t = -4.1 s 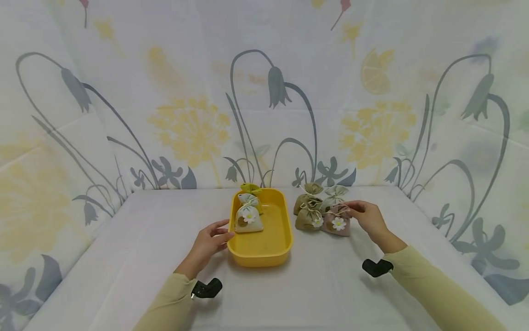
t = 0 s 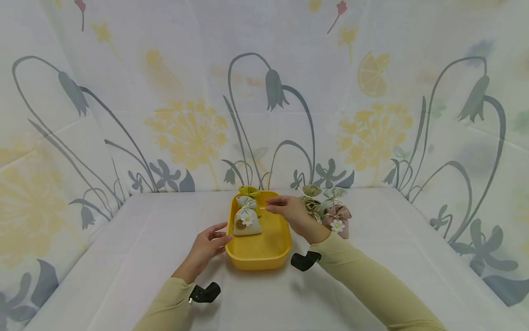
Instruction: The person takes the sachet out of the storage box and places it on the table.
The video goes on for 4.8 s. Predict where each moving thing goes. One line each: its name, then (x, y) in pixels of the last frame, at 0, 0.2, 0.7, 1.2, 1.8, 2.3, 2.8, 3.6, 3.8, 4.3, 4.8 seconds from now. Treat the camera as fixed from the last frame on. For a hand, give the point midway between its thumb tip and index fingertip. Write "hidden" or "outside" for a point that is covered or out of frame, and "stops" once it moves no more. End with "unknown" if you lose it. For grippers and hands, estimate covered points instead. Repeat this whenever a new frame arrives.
pale blue sachet with white flower: (247, 219) (247, 219) (247, 219) (247, 219) (246, 219) (247, 224) (247, 232) (264, 240) (274, 242) (309, 239) (315, 231)
right hand: (268, 204) (266, 203) (260, 197) (257, 198) (253, 201) (250, 211) (251, 216) (271, 218) (282, 219) (317, 218) (321, 213)

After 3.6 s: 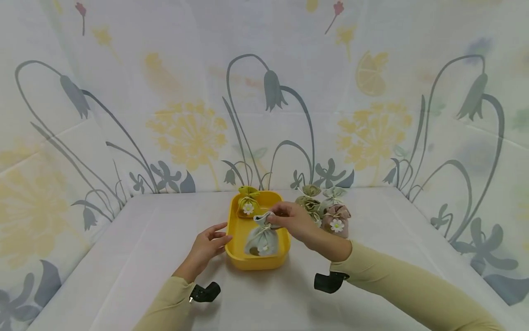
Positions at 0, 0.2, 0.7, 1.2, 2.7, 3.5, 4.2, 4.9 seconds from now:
pale blue sachet with white flower: (262, 239) (272, 241) (307, 239) (313, 231) (301, 233) stops
right hand: (270, 217) (281, 219) (315, 217) (320, 213) (330, 230) (306, 231) (293, 221) (280, 212)

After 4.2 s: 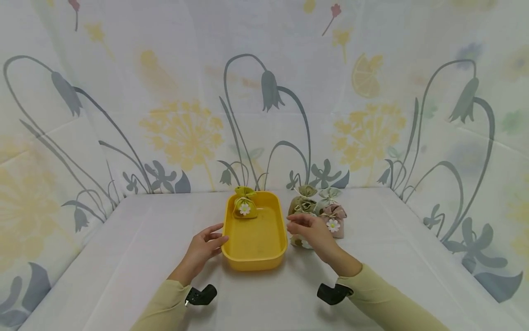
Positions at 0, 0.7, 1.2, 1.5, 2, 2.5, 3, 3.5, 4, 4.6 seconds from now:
yellow-green sachet with white flower: (246, 205) (246, 205) (246, 205) (246, 205) (246, 205) (246, 205) (243, 209) (245, 220) (250, 234) (267, 243)
right hand: (290, 221) (277, 212) (265, 203) (259, 197) (253, 193) (254, 190) (248, 196) (250, 206) (255, 217) (278, 224)

